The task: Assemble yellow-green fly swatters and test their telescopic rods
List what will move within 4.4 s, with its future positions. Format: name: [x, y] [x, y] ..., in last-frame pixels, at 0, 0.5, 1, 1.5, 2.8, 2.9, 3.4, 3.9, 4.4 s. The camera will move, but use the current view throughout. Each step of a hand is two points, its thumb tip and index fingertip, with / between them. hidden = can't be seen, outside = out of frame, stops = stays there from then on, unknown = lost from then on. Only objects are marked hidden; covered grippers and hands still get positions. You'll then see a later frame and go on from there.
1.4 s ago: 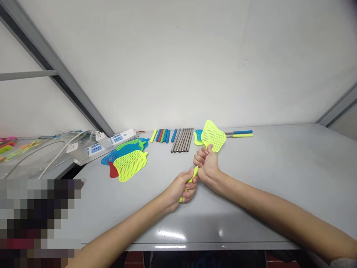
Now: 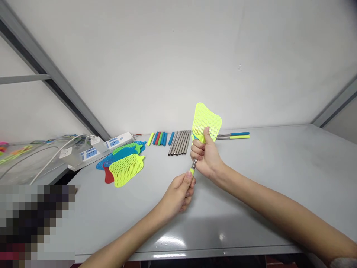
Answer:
yellow-green telescopic fly swatter: [197, 154] [198, 156] [197, 156] [195, 150] [205, 151] [204, 154] [200, 161] [196, 163] [196, 169]
left hand: [194, 172]/[192, 186] [191, 171]/[190, 187] [192, 171]/[192, 184] [188, 167]/[193, 181] [190, 174]/[188, 187] [191, 174]/[188, 189] [192, 174]/[190, 188] [191, 171]/[197, 184] [196, 173]/[205, 193]
right hand: [210, 127]/[205, 145] [207, 129]/[196, 132] [209, 130]/[195, 134] [196, 130]/[186, 136] [207, 130]/[205, 154] [205, 134]/[204, 155] [201, 137]/[203, 155] [193, 141]/[200, 153] [186, 147]/[190, 154]

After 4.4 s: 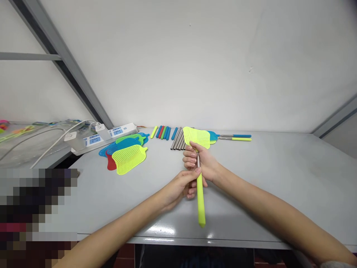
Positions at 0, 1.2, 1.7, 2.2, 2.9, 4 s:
yellow-green telescopic fly swatter: [199, 164] [197, 164] [197, 166] [196, 168] [168, 157] [188, 157]
left hand: [199, 168]/[206, 187] [202, 173]/[201, 187] [203, 175]/[208, 187] [199, 169]/[206, 184] [185, 157]/[193, 166] [183, 156]/[185, 166]
right hand: [191, 142]/[194, 149] [189, 142]/[181, 149] [190, 142]/[177, 152] [200, 155]/[191, 166] [191, 170]/[188, 156] [220, 154]/[219, 162]

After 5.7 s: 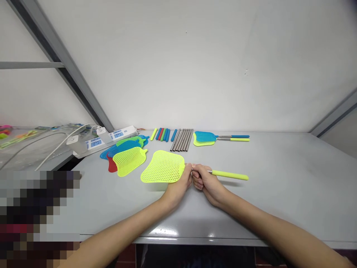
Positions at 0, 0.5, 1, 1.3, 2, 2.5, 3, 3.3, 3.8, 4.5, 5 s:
left hand: [191, 163]/[191, 177] [189, 163]/[191, 178] [189, 162]/[187, 177] [189, 161]/[184, 174] [185, 158]/[183, 175] [187, 162]/[190, 177] [192, 163]/[195, 181] [191, 162]/[192, 179] [192, 164]/[190, 180] [189, 162]/[186, 180] [187, 161]/[186, 179]
right hand: [193, 166]/[198, 178] [192, 165]/[198, 177] [193, 164]/[199, 175] [195, 163]/[201, 174] [199, 162]/[199, 172] [198, 165]/[197, 177] [196, 165]/[198, 180] [198, 163]/[200, 178] [196, 165]/[200, 179] [196, 166]/[204, 177] [198, 165]/[207, 175]

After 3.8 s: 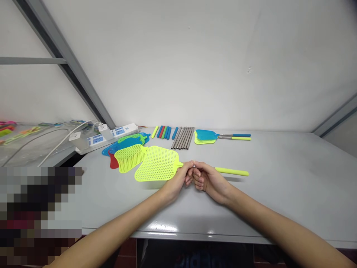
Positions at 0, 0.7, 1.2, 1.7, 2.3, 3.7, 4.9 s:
yellow-green telescopic fly swatter: [191, 167] [191, 166] [191, 164] [192, 163] [183, 164] [184, 169] [188, 167]
left hand: [193, 162]/[191, 177] [190, 160]/[187, 177] [188, 158]/[186, 176] [187, 157]/[186, 173] [185, 158]/[182, 174] [194, 164]/[194, 179] [191, 162]/[188, 171]
right hand: [197, 163]/[201, 176] [197, 163]/[205, 174] [199, 162]/[208, 173] [202, 162]/[210, 173] [200, 161]/[208, 173] [198, 167]/[205, 178] [201, 163]/[209, 173]

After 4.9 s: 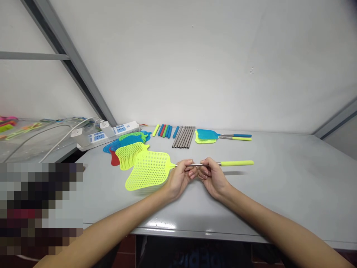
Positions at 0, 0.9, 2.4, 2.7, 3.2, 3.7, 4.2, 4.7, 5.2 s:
yellow-green telescopic fly swatter: [189, 165] [188, 160] [182, 165] [181, 167] [181, 167] [179, 168] [179, 167] stops
left hand: [192, 161]/[189, 169] [188, 155]/[183, 165] [192, 159]/[188, 173] [194, 161]/[197, 181] [194, 164]/[196, 182] [194, 164]/[194, 182] [193, 164]/[193, 179] stops
right hand: [202, 162]/[209, 172] [204, 158]/[214, 169] [200, 163]/[206, 176] [199, 164]/[204, 178] [198, 166]/[206, 179] [198, 165]/[207, 178] [198, 165]/[206, 176] stops

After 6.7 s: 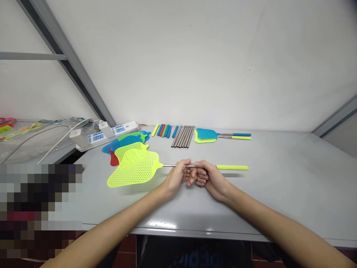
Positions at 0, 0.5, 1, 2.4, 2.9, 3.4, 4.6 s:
yellow-green telescopic fly swatter: [178, 166] [178, 166] [178, 166] [178, 166] [179, 166] [180, 163] [183, 155]
left hand: [190, 160]/[193, 177] [190, 160]/[192, 178] [191, 161]/[192, 178] [191, 161]/[188, 176] [191, 159]/[188, 174] [189, 157]/[184, 170] [182, 149]/[176, 161]

